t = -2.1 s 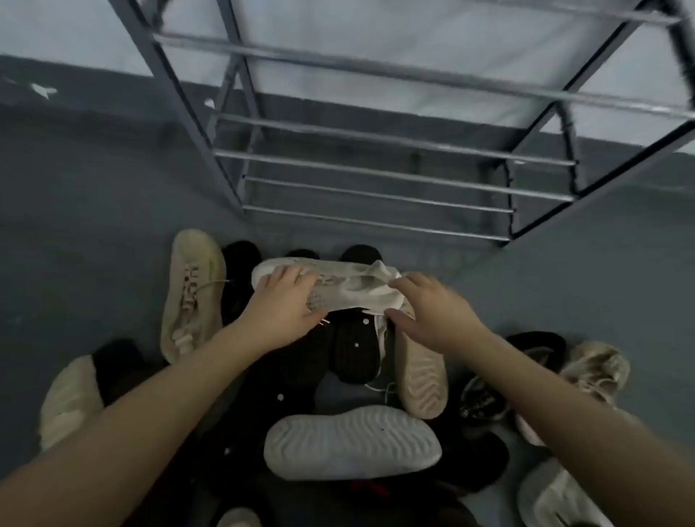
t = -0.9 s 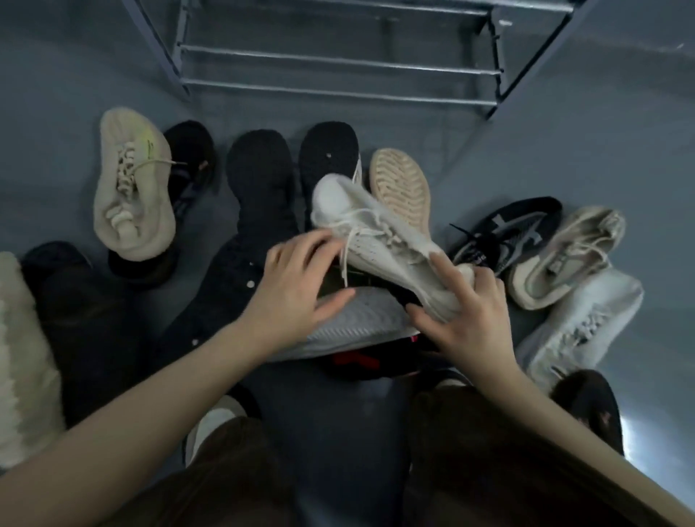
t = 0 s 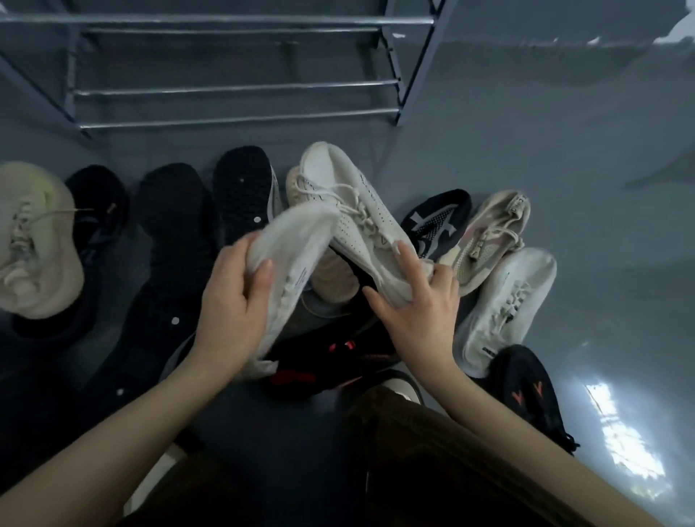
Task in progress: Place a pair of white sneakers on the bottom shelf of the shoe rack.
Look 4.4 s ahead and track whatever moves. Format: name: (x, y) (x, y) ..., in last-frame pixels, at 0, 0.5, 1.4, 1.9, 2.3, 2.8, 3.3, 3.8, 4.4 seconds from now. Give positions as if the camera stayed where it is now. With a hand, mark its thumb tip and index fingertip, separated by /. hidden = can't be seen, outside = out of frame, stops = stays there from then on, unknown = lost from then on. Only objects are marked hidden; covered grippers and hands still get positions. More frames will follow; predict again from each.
white sneaker with green heel stripe: (361, 223) (353, 256) (322, 248) (320, 239) (381, 235) (418, 251) (441, 270) (184, 238) outside
white sneaker with black lettering: (282, 277) (262, 255) (257, 228) (256, 227) (294, 207) (310, 227) stops
left hand: (268, 256)/(260, 228) (287, 342)/(233, 269) (270, 301)/(228, 241) (271, 301)/(239, 247) (310, 284)/(297, 229) (422, 296)/(384, 233) (408, 278)/(406, 241) (157, 269)/(143, 231) outside
right hand: (367, 288)/(404, 242) (365, 331)/(407, 273) (322, 322)/(354, 259) (312, 315)/(329, 258) (349, 320)/(375, 266) (383, 352)/(451, 276) (440, 351)/(473, 287) (203, 264)/(219, 209) (30, 337)/outside

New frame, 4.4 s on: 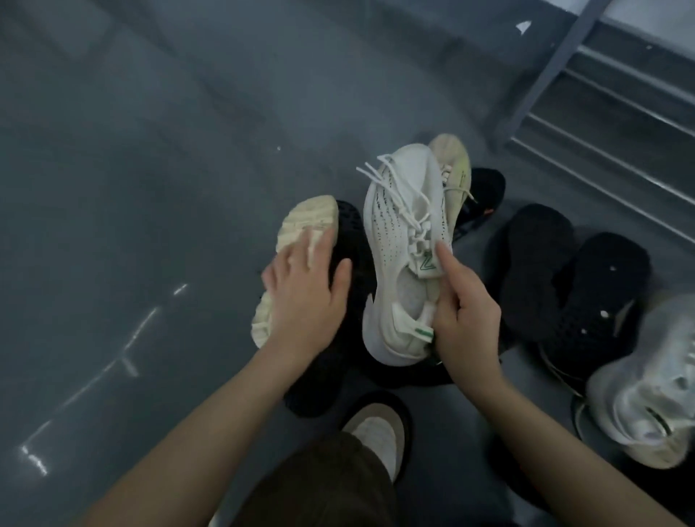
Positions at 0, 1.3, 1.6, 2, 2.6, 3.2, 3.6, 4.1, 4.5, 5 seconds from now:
white sneaker with green heel stripe: (405, 252) (515, 302) (530, 309) (595, 307) (587, 281) (549, 255) (633, 277) (652, 313) (660, 317) outside
white sneaker with green heel stripe: (597, 304) (597, 304) (597, 304) (597, 304) (597, 304) (603, 295) (679, 346) (659, 383) outside outside
white sneaker with black lettering: (652, 375) (652, 375) (652, 375) (668, 362) (641, 295) (489, 295) stops
cream and grey sneaker with lettered tongue: (293, 266) (374, 264) stops
left hand: (345, 262)/(327, 226) (515, 380)/(491, 295) (531, 425)/(518, 304) (588, 389)/(579, 291) (578, 375)/(560, 289) (547, 346)/(532, 271) (621, 382)/(609, 298) (638, 406)/(622, 324) (648, 402)/(633, 325) outside
right hand: (445, 285)/(442, 243) (548, 348)/(551, 306) (556, 351)/(560, 313) (599, 385)/(671, 363) (614, 362)/(647, 328) (528, 346)/(568, 308) outside (596, 444)/(673, 393) (674, 446)/outside outside

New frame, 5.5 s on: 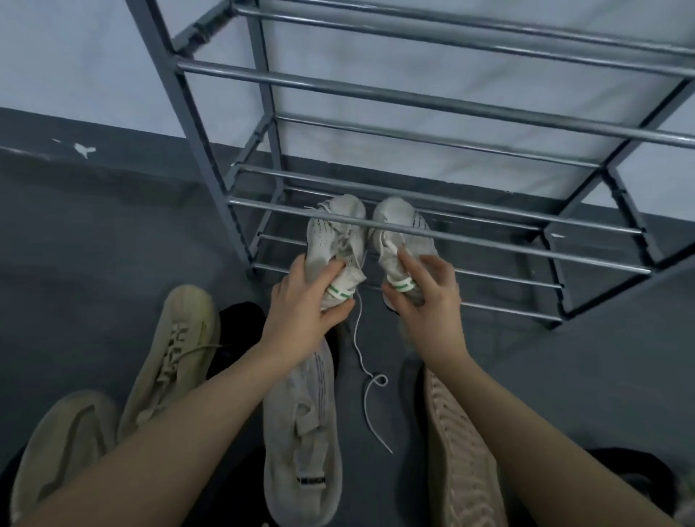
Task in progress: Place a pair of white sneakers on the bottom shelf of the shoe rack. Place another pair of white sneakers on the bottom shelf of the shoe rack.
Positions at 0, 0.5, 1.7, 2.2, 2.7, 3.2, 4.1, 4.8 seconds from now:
white sneaker with green heel stripe: (402, 250) (398, 255) (379, 244) stops
white sneaker with black lettering: (302, 429) (302, 429) (302, 429) (302, 429) (300, 389) (304, 383) (568, 492) (557, 469)
left hand: (354, 299)/(342, 262) (359, 314)/(347, 256) (341, 288)/(331, 239) (335, 301)/(326, 263) (301, 445)/(285, 391) (288, 484)/(270, 420) outside outside
right hand: (384, 285)/(398, 250) (369, 313)/(391, 271) (361, 290)/(376, 258) (377, 304)/(395, 277) (326, 457)/(335, 402) (319, 501)/(328, 436) outside outside

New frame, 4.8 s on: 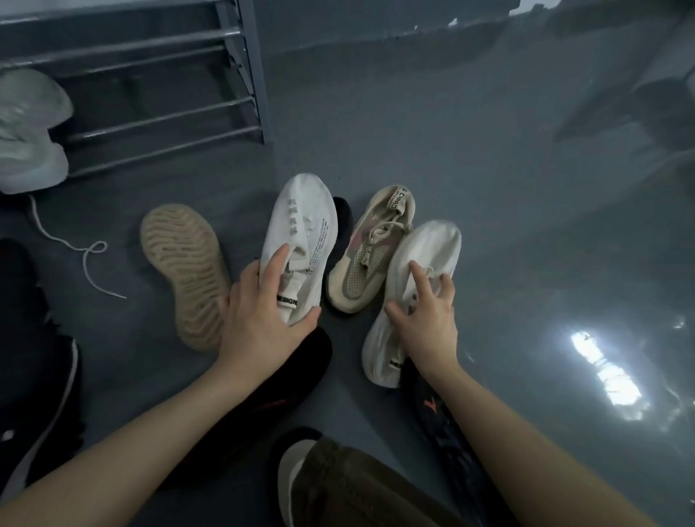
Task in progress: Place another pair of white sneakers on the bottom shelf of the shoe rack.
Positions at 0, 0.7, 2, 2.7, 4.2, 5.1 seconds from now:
white sneaker with black lettering: (299, 248) (38, 285) (193, 271) (194, 267) (176, 114) (176, 107)
white sneaker with black lettering: (413, 299) (151, 281) (105, 312) (88, 310) (101, 121) (101, 112)
left hand: (319, 308)/(282, 244) (48, 378)/outside (185, 384)/(92, 317) (136, 361)/(99, 306) (146, 178)/(117, 134) (139, 162)/(115, 134)
right hand: (389, 299)/(413, 256) (105, 302)/(113, 252) (143, 368)/(171, 284) (168, 342)/(167, 291) (156, 162)/(162, 128) (162, 145)/(172, 127)

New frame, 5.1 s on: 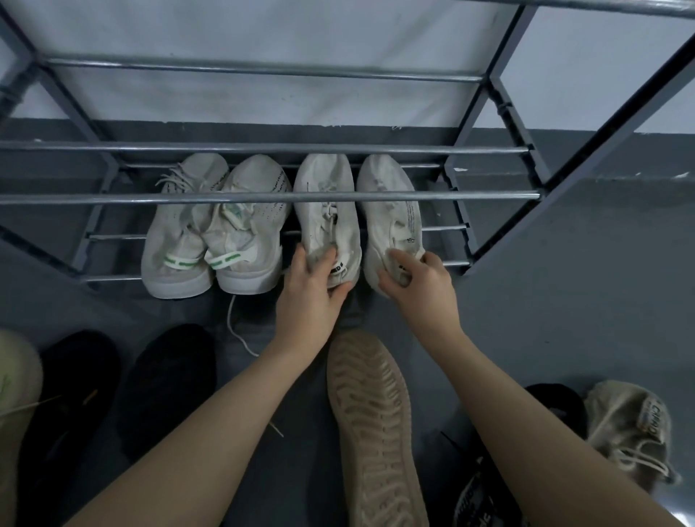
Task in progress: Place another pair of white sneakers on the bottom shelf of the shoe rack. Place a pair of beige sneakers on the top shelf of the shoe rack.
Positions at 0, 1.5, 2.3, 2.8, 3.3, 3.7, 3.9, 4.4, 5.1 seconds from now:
beige sneaker with yellow accent: (375, 435) (373, 413) (403, 438) (328, 466) (147, 472) outside outside outside (199, 410)
beige sneaker with yellow accent: (15, 418) (15, 418) (15, 418) (15, 418) (15, 418) (15, 418) (15, 418) (1, 429) (282, 438)
left hand: (350, 283)/(336, 248) outside/(358, 456) outside/(390, 480) outside outside outside outside outside outside
right hand: (379, 271)/(390, 250) outside/(381, 476) outside/(427, 493) outside outside outside outside outside outside

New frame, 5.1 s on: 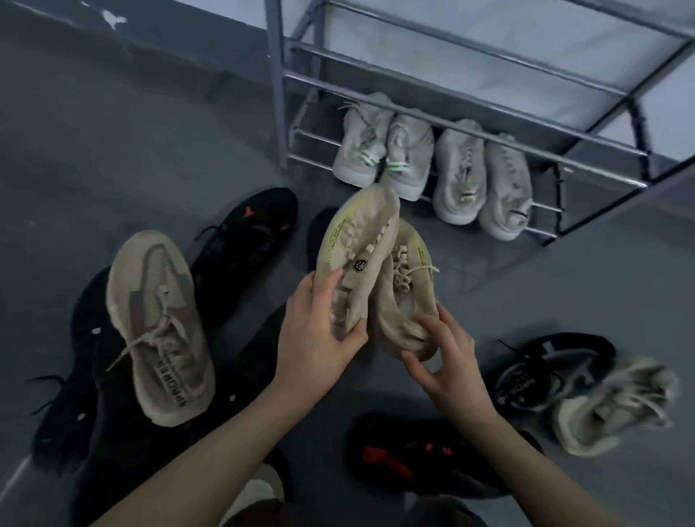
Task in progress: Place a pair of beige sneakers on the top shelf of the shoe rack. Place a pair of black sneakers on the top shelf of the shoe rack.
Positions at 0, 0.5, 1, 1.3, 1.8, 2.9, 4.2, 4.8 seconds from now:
beige sneaker with yellow accent: (355, 255) (381, 274) (360, 272) (360, 267) (414, 170) (391, 48) (382, 57) (382, 57)
beige sneaker with yellow accent: (406, 288) (420, 306) (416, 299) (434, 288) (518, 182) (453, 64) (447, 72) (447, 72)
left hand: (368, 320)/(340, 268) (386, 334)/(374, 286) (374, 339)/(367, 278) (374, 329)/(366, 276) (445, 256)/(434, 189) (406, 106)/(410, 54) (311, 240)/(307, 215) (308, 312)/(303, 283)
right hand: (402, 350)/(413, 315) (396, 368)/(420, 320) (397, 366)/(412, 313) (408, 358)/(432, 303) (471, 273)/(514, 195) (423, 109)/(444, 59) (371, 233)/(378, 198) (321, 348)/(333, 294)

